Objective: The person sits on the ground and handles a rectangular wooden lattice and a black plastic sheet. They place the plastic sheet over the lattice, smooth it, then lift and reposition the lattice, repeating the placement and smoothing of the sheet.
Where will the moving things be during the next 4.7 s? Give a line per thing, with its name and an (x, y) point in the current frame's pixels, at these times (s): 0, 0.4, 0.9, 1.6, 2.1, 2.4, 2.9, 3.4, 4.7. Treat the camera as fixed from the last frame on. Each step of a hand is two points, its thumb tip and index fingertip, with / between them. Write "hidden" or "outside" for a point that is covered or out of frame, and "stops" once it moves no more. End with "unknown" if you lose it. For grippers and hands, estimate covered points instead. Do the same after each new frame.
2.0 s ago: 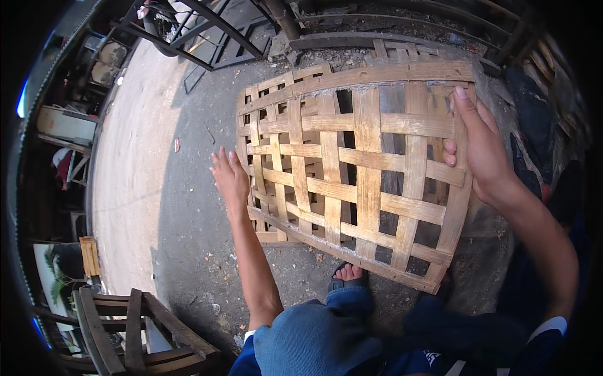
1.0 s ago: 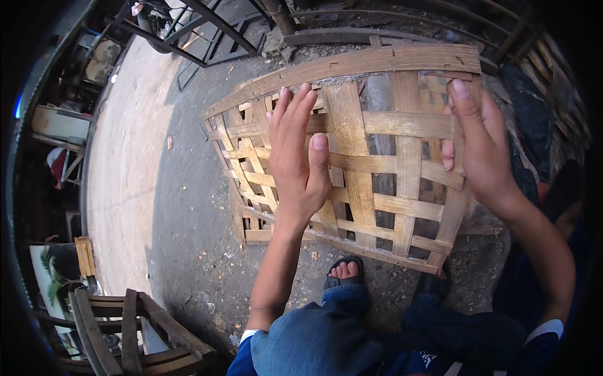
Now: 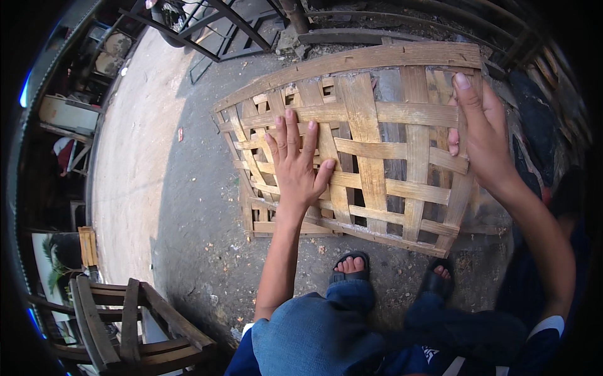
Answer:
woven wooden lattice panel: (353, 146) (370, 148) (356, 149) (378, 146) (336, 143) (469, 132) (404, 20) (402, 64) (447, 135)
left hand: (327, 156)/(306, 118) (238, 170)/(221, 160) (250, 171)/(239, 161) (294, 126)/(282, 97) (231, 162)/(235, 162) (183, 121)/(204, 126) unknown
right hand: (460, 75)/(441, 85) (453, 72)/(436, 78) (445, 88)/(438, 105) (449, 97)/(443, 104) (433, 81)/(423, 78) (457, 5)/(450, 34) (565, 189)/(585, 178) (528, 100)/(526, 85) (504, 141)/(497, 145)

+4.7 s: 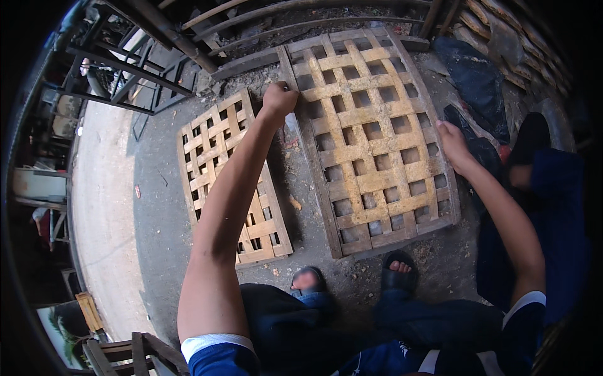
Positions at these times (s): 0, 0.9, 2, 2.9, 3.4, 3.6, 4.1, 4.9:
woven wooden lattice panel: (369, 136) (365, 144) (366, 145) (362, 146) (357, 147) (361, 147) (361, 145) (367, 142)
left hand: (296, 91)/(295, 92) (298, 116)/(297, 100) (307, 150)/(316, 137) (320, 159)/(324, 150) (304, 122)/(296, 123) (265, 154)/(253, 144) (311, 151)/(293, 136) (310, 130)/(291, 123)
right hand: (437, 121)/(432, 127) (444, 116)/(440, 110) (422, 134)/(417, 110) (390, 151)/(378, 133) (368, 177)/(355, 155) (351, 196)/(342, 178) (341, 199)/(335, 178) (394, 126)/(397, 106)

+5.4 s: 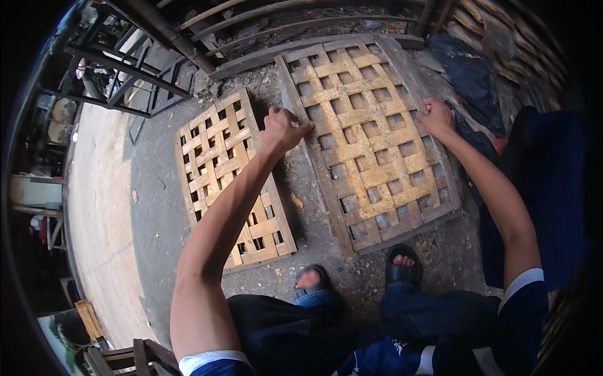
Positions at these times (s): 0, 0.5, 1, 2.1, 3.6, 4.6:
left hand: (313, 126)/(291, 121) (311, 123)/(298, 117) (293, 88)/(288, 97) (282, 90)/(268, 90) (330, 143)/(303, 142) (307, 125)/(299, 135)

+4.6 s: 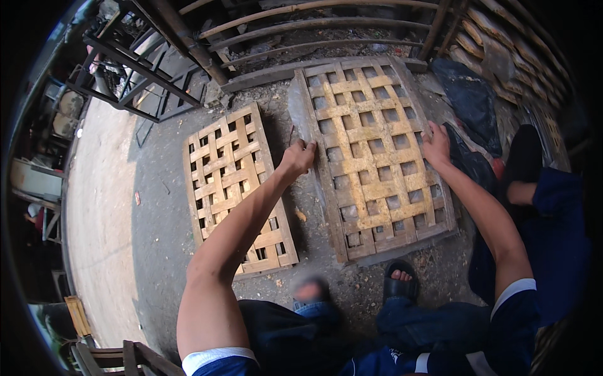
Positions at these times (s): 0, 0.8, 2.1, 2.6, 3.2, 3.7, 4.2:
black plastic sheet: (473, 164) (473, 164) (473, 164) (473, 164) (473, 164) (464, 166) (483, 183)
left hand: (315, 141)/(307, 149) (315, 144)/(310, 154) (254, 164)/(252, 164) (242, 164)/(241, 161) (200, 220)/(194, 219) (211, 192)/(205, 184) (217, 188)/(212, 180)
right hand: (423, 133)/(429, 121) (422, 129)/(429, 119) (484, 257)/(482, 250) (458, 238)/(459, 235) (474, 183)/(481, 166) (461, 196)/(465, 178) (497, 199)/(496, 195)

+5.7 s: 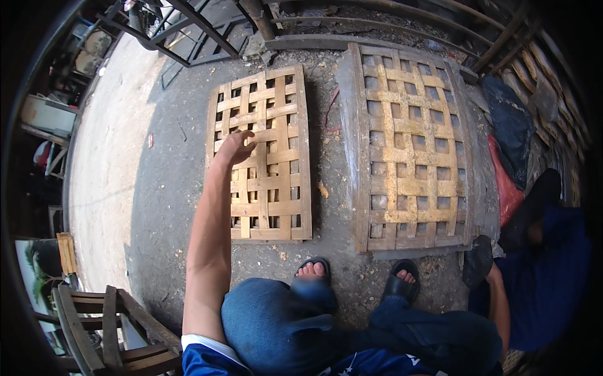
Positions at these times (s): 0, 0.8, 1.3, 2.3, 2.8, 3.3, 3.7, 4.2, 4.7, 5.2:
black plastic sheet: (478, 260) (479, 262) (485, 256) (532, 240) (489, 60) (431, 122) (403, 147) (414, 141) (366, 134) (291, 66)
left hand: (256, 143)/(252, 134) (258, 141)/(256, 136) (258, 143)/(256, 136) (278, 99)/(276, 90) outside/(395, 6) (373, 30)/(375, 34) (345, 41)/(352, 48) (369, 39)/(356, 45) (335, 68)/(341, 73) (235, 40)/(243, 39)
right hand: (476, 257)/(474, 252) (483, 254)/(480, 251) (519, 209)/(521, 199) (578, 242)/(582, 222) unknown

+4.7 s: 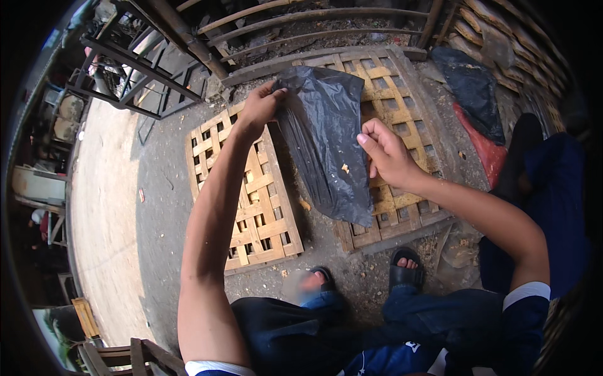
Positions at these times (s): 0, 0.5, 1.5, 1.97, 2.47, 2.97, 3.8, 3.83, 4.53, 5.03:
black plastic sheet: (325, 141) (245, 99) (371, 126) (386, 158) (389, 165) (390, 157) (393, 161) (391, 161) (393, 158) (392, 156)
left hand: (284, 90)/(291, 92) (191, 89)/(198, 86) (294, 50)/(299, 44) (335, 120)/(317, 95) (355, 124)/(337, 107) (353, 122)/(349, 125) (361, 128)/(358, 100) (361, 133)/(361, 106) (368, 141)/(370, 115) (352, 126)/(346, 100)
right hand: (359, 136)/(360, 139) (324, 158)/(330, 142) (401, 77)/(385, 82) (424, 99)/(415, 115) (408, 122)/(402, 111) (405, 115)/(406, 89) (399, 120)/(399, 97) (396, 127)/(395, 103) (404, 123)/(400, 99) (410, 126)/(409, 102)

